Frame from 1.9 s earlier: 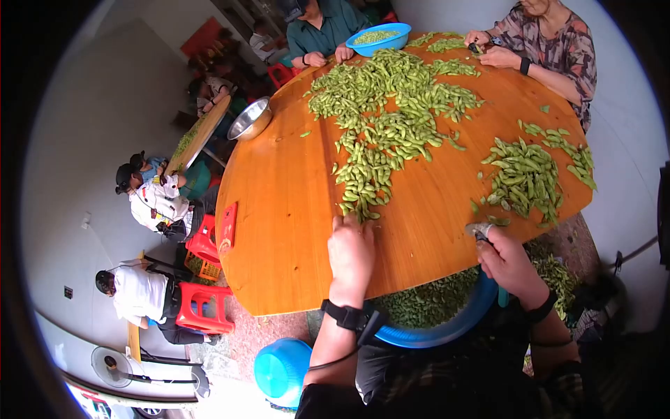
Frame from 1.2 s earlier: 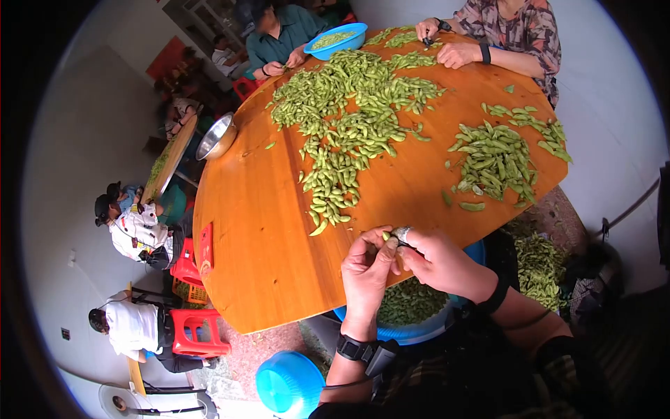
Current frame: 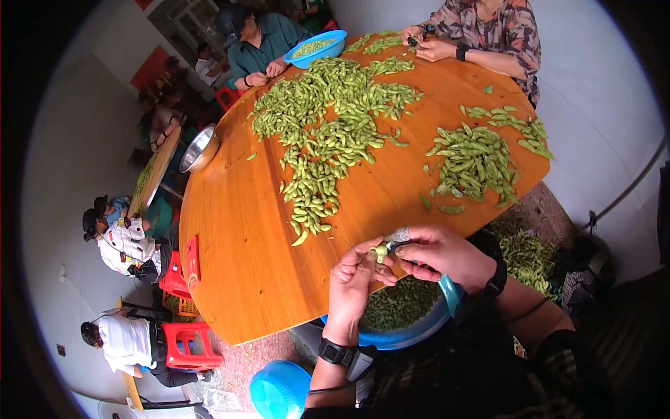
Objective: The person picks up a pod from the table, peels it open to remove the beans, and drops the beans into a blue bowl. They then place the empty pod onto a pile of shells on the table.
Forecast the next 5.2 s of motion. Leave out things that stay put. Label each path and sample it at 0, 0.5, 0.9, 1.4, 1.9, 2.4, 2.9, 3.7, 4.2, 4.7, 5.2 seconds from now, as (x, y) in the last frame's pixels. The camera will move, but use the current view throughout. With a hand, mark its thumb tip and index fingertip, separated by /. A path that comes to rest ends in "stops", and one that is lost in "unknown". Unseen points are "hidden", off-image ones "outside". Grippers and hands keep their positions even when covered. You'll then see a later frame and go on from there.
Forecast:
small knife with teal handle: (423, 266) (442, 239) (460, 228) (404, 264) (405, 268) (399, 276) (396, 268) (402, 264) (467, 216) (406, 260) (414, 273)
green soybean pod: (380, 252) (405, 208) (424, 200) hidden hidden hidden hidden hidden hidden hidden hidden
green soybean pod: (300, 238) (300, 238) (297, 233) (364, 244) (367, 255) (360, 254) (356, 247) (357, 246) (434, 188) hidden hidden
green soybean pod: hidden hidden hidden hidden hidden hidden hidden hidden (296, 225) (368, 241) (375, 255)
left hand: (377, 255)/(382, 239) (382, 270)/(388, 257) (303, 243)/(299, 237) (364, 251)/(366, 237) (374, 261)/(371, 246) (359, 254)/(368, 244) (351, 248)/(353, 242) (352, 245)/(354, 236) (299, 226)/(295, 226) (367, 256)/(363, 228) (378, 262)/(378, 243)
right hand: (401, 253)/(395, 259) (418, 214)/(408, 209) (441, 207)/(433, 202) (381, 252)/(374, 257) (386, 259)/(380, 263) (377, 257)/(370, 261) (371, 252)/(365, 253) (381, 248)/(371, 243) (452, 186)/(443, 185) (386, 250)/(381, 257) (390, 259)/(389, 269)

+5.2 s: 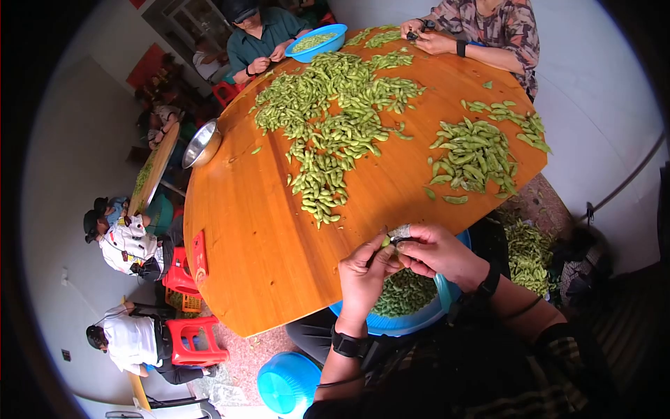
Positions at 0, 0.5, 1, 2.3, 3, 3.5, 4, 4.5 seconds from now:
small knife with teal handle: (423, 260) (422, 249) (421, 233) (414, 251) (419, 239) (448, 194) (433, 214) (417, 252)
green soybean pod: (386, 243) (386, 238) (390, 242) (389, 244) (394, 232) (427, 184) hidden hidden
green soybean pod: hidden hidden hidden hidden hidden hidden (315, 199) (385, 235)
left hand: (389, 250)/(388, 232) (378, 239)/(386, 229) (379, 234)/(381, 234) (386, 242)/(383, 235) (374, 251)/(380, 248) (339, 214)/(335, 219) (330, 204)/(325, 203) (385, 241)/(380, 226)
right hand: (401, 247)/(400, 256) (400, 240)/(395, 246) (398, 236)/(401, 227) (401, 247)/(409, 243) (402, 232)/(413, 232) (442, 189)/(444, 191) (419, 209)/(413, 208) (400, 238)/(401, 251)

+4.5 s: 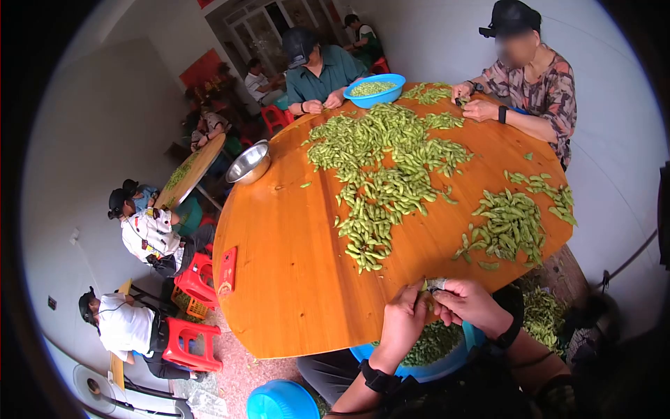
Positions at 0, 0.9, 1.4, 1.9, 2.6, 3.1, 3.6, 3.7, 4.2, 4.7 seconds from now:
small knife with teal handle: (451, 308) (463, 306) (454, 297) (456, 307) (492, 275) (492, 274) (487, 279) (477, 284) (462, 302) (459, 299)
green soybean pod: (425, 289) (428, 290) (427, 282) (423, 292) (466, 248) (466, 248) hidden hidden hidden hidden
green soybean pod: hidden hidden hidden hidden hidden (347, 222) (400, 253) (413, 261) (432, 280) (430, 283)
left hand: (423, 295)/(422, 281) (419, 289)/(428, 282) (422, 281)/(427, 271) (418, 296)/(425, 282) (428, 303)/(432, 291) (348, 224)/(345, 222) (379, 246)/(377, 242) (414, 264)/(414, 259) (427, 292)/(430, 267) (429, 290)/(428, 270)
right hand: (438, 294)/(437, 306) (444, 289)/(439, 298) (437, 288)/(430, 285) (437, 296)/(428, 292) (480, 248)/(475, 252) (483, 248)/(480, 253) (475, 260)/(466, 256) (464, 266)/(453, 263) (445, 288)/(445, 299) (442, 291)/(441, 299)

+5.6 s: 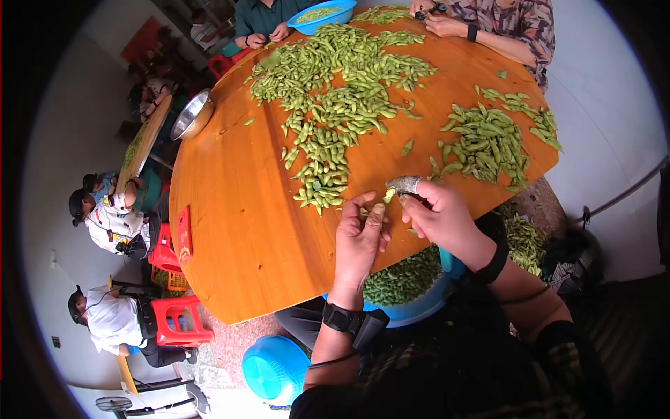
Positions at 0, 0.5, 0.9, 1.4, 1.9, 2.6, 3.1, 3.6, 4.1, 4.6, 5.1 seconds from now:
small knife with teal handle: (429, 218) (413, 208) (418, 208) (416, 216) (402, 217) (406, 214) (366, 218) (466, 153) (461, 235) (468, 183) (493, 172)
green soybean pod: (386, 197) (371, 219) (379, 215) (385, 223) (377, 216) (363, 209) (349, 215) (427, 235) hidden hidden hidden
green soybean pod: (407, 147) (407, 147) (407, 147) (407, 147) (407, 147) (407, 147) (407, 147) (407, 147) (407, 147) (407, 147) (413, 159)
left hand: (373, 207)/(378, 202) (378, 213)/(377, 212) (378, 214)/(377, 214) (387, 221)/(389, 217) (371, 211)/(375, 199) (363, 211)/(372, 200) (334, 211)/(353, 198) (406, 224)/(405, 216) (415, 246)/(405, 245) (416, 226)/(412, 223) (416, 167)/(407, 163)
right hand: (404, 201)/(395, 194) (392, 211)/(396, 200) (395, 217)/(398, 205) (397, 223)/(411, 215) (386, 221)/(395, 212) (379, 214)/(385, 207) (360, 225)/(365, 212) (450, 154)/(463, 147) (429, 251)/(437, 236) (438, 180)/(443, 173) (464, 164)/(469, 160)

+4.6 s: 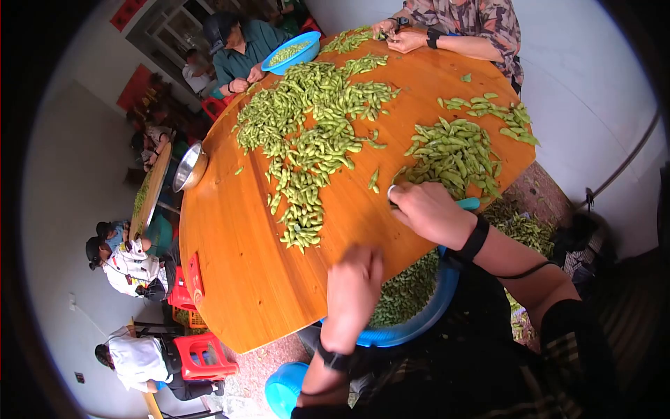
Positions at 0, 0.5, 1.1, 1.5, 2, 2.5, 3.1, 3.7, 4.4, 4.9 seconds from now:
small knife with teal handle: (431, 205) (454, 190) (442, 193) (413, 262) (427, 250) (411, 247) (403, 266) (394, 257) (385, 268) (455, 207)
green soybean pod: hidden hidden hidden hidden (327, 162) (361, 222) (367, 247) (351, 245) (350, 247) (430, 172)
left hand: (378, 256)/(375, 254) (380, 198)/(372, 195) (398, 308)/(393, 304) (337, 204)/(334, 207) (333, 179)/(336, 170) (363, 229)/(365, 217) (371, 254)/(371, 243) (345, 247)/(354, 234) (347, 248)/(360, 245) (376, 300)/(377, 295)
right hand: (401, 208)/(404, 200) (422, 188)/(428, 183) (407, 191)/(415, 187) (383, 281)/(379, 274) (410, 258)/(412, 249) (383, 232)/(385, 240) (378, 253)/(376, 260) (365, 245)/(364, 252) (360, 250)/(350, 244) (435, 178)/(430, 180)

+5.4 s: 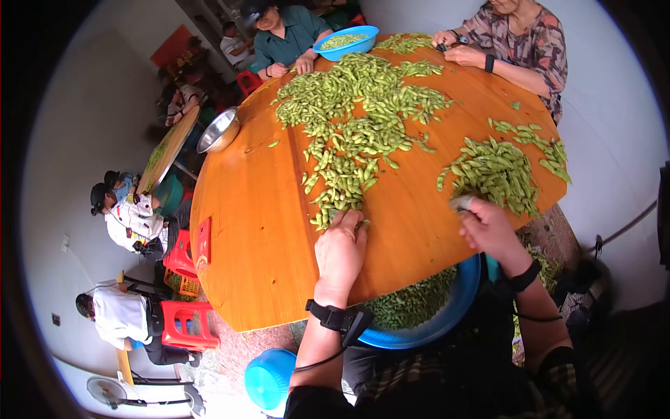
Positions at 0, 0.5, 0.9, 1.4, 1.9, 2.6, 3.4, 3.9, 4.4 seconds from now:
small knife with teal handle: (482, 239) (437, 253) (438, 257) (446, 254) (438, 258) (423, 260) (433, 261) (446, 260) (441, 264)
green soybean pod: (359, 223) (396, 227) (403, 231) (405, 230) (404, 237) (394, 231) hidden hidden hidden
green soybean pod: hidden hidden hidden hidden hidden hidden (396, 235) (410, 229) (410, 236)
left hand: (363, 226)/(358, 220) (393, 237)/(394, 220) (404, 241)/(401, 216) (400, 238)/(406, 221) (402, 230)/(409, 217) (393, 234)/(403, 234) (395, 232)/(404, 223) (408, 240)/(408, 219) (408, 240)/(411, 237)
right hand: (465, 217)/(454, 208) (413, 235)/(409, 240) (416, 239)/(414, 246) (423, 234)/(420, 245) (416, 238)/(412, 244) (406, 236)/(395, 229) (408, 243)/(410, 244) (425, 236)/(423, 243) (422, 242)/(414, 245)

